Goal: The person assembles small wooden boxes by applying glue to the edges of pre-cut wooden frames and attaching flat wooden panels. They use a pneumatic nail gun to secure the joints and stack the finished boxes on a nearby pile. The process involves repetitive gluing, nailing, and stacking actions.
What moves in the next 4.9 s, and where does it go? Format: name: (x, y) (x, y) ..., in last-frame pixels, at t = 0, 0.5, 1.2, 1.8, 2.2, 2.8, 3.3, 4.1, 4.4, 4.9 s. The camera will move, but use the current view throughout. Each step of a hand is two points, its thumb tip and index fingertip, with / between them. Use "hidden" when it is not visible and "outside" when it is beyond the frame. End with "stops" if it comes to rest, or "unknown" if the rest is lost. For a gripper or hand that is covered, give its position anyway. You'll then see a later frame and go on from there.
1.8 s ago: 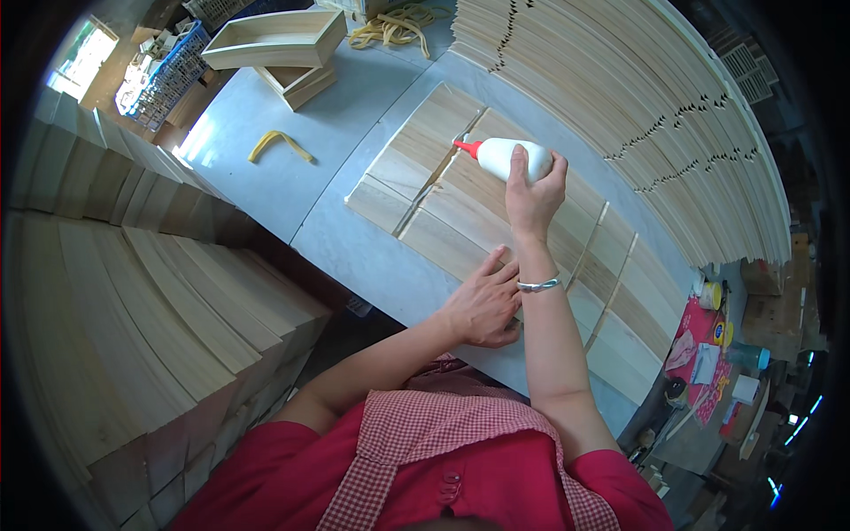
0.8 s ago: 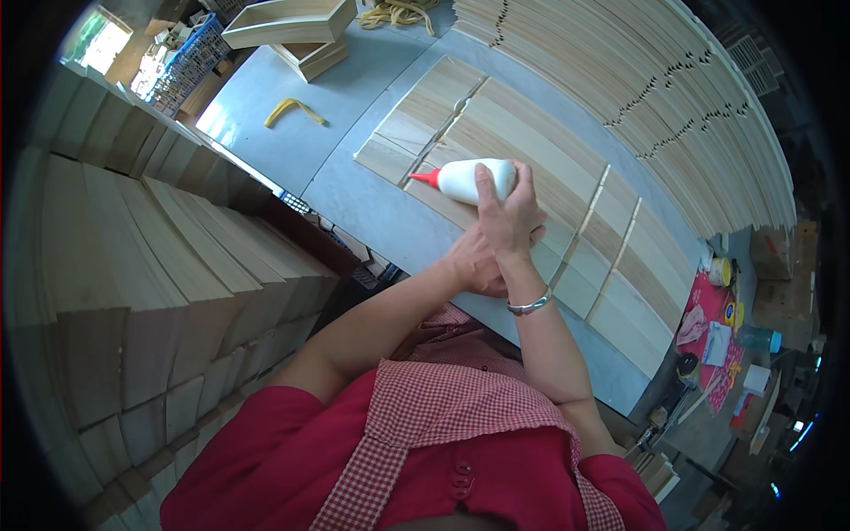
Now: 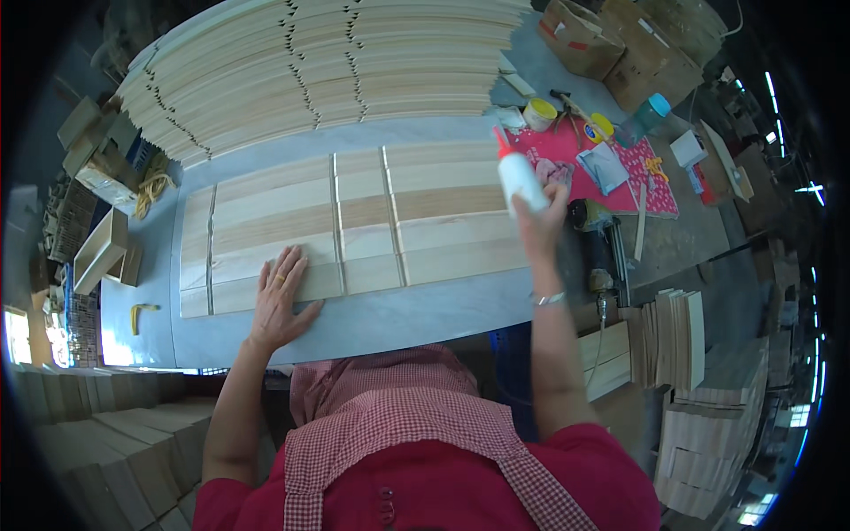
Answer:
white glue bottle with red nozzle: (519, 179) (535, 144) stops
grooved wooden strip that folds into a box frame: (356, 275) (356, 275) (340, 246) (367, 223) (356, 235) (380, 273) (386, 276) stops
left hand: (316, 303)/(304, 259) (314, 296)/(305, 258) (310, 293)/(297, 247) (239, 302)/(241, 290) (268, 319)/(280, 280) (306, 297)/(296, 268) (326, 350)/(306, 285) (318, 344)/(304, 286) (322, 341)/(306, 289) (314, 338)/(300, 288)
right hand: (515, 194)/(545, 190) (498, 191)/(512, 162) (498, 255)/(494, 227) (515, 265)/(512, 238) (437, 306)/(431, 298) (376, 327)/(384, 313) unknown

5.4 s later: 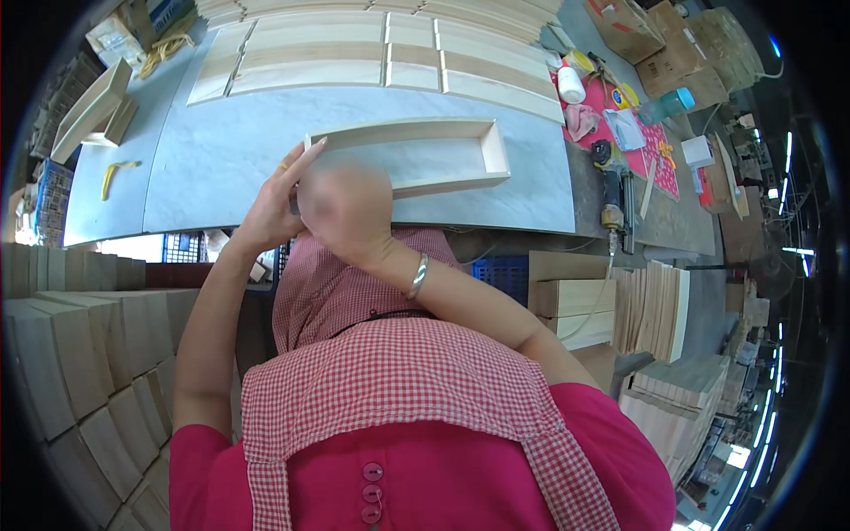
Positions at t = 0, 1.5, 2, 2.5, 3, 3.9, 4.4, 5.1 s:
grooved wooden strip that folds into a box frame: (406, 159) (432, 102) (423, 109) (421, 112) (404, 94) (399, 96) (387, 147) (359, 126)
yellow and black pneumatic nail gun: (612, 190) (497, 227) (484, 223) (485, 223) (492, 220) (476, 221) (605, 188) (602, 177)
left hand: (314, 214)/(321, 140) (383, 178)/(343, 104) (377, 188)/(347, 111) (373, 190)/(348, 115) (363, 156)/(328, 117) (367, 155)/(327, 113) (291, 158)/(348, 202) (244, 147)/(288, 200)
right hand: (307, 204)/(324, 192) (460, 260)/(472, 245) (441, 269)/(454, 233) (439, 269)/(451, 232) (443, 264)/(466, 226) (438, 266)/(450, 234) (582, 207)/(594, 192) (602, 186)/(615, 177)

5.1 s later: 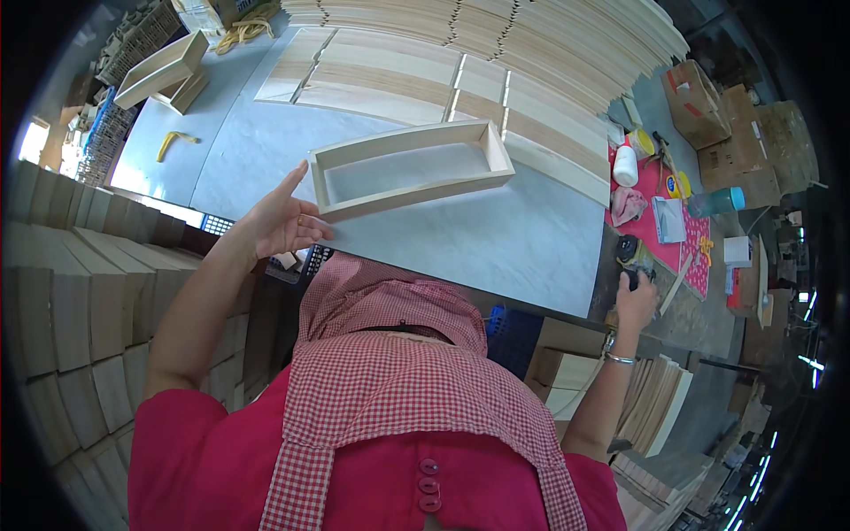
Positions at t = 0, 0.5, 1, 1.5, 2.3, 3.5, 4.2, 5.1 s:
white glue bottle with red nozzle: (626, 163) (626, 163) (626, 163) (626, 163) (598, 223) (476, 217) (631, 165) (622, 165)
grooved wooden strip that folds into a box frame: (412, 169) (410, 165) (415, 196) (409, 205) (454, 151) (468, 146) (390, 85) (492, 78)
left hand: (301, 160)/(331, 219) (313, 179)/(317, 188) (312, 200)/(317, 201) (322, 196)/(313, 196) (534, 59)/(513, 35) (555, 76)/(536, 37) (371, 12)/outside (494, 93)/(494, 58)
right hand: (630, 278)/(645, 272) (505, 194)/(505, 188) (507, 233)/(506, 233) (603, 170)/(618, 167) (603, 232)/(622, 224) (461, 233)/(492, 196) (623, 172)/(643, 183) (425, 217)/(420, 181)

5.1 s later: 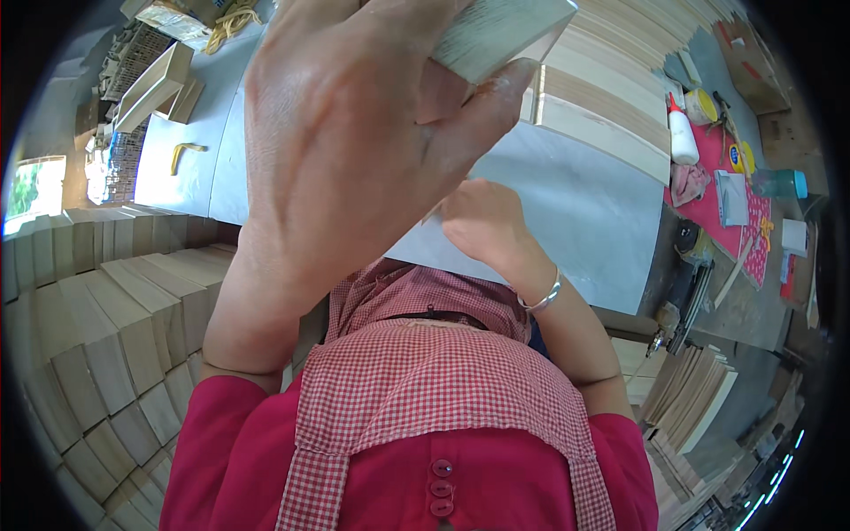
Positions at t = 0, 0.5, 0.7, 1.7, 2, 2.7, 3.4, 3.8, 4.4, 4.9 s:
white glue bottle with red nozzle: (681, 135) (681, 135) (681, 135) (681, 135) (682, 129) (666, 157) (556, 199) (579, 228) (475, 167) (607, 195)
grooved wooden strip that folds into a box frame: (491, 53) (368, 107) (365, 149) (426, 173) (419, 169) (419, 169) (419, 169) (419, 169) (419, 169) (431, 168)
crumpled pink rag: (688, 183) (688, 183) (688, 183) (688, 183) hidden hidden (697, 154) (684, 159) (627, 206) (627, 206)
left hand: (492, 84)/(481, 25) (264, 34)/(256, 25) (240, 126)/(255, 124) (423, 223)/(433, 199) (427, 217)/(434, 190) (533, 231)/(515, 158) (571, 244)/(545, 198) (575, 271)/(570, 215) (509, 190)/(481, 127) (421, 218)/(433, 195)
right hand: (452, 206)/(445, 163) (534, 221)/(545, 188) (657, 186)/(665, 175) (660, 184)/(677, 178) (685, 130)/(706, 127) (669, 180)/(674, 169) (697, 153)/(705, 147) (688, 157)/(694, 146) (489, 259)/(529, 163) (662, 265)/(626, 168)

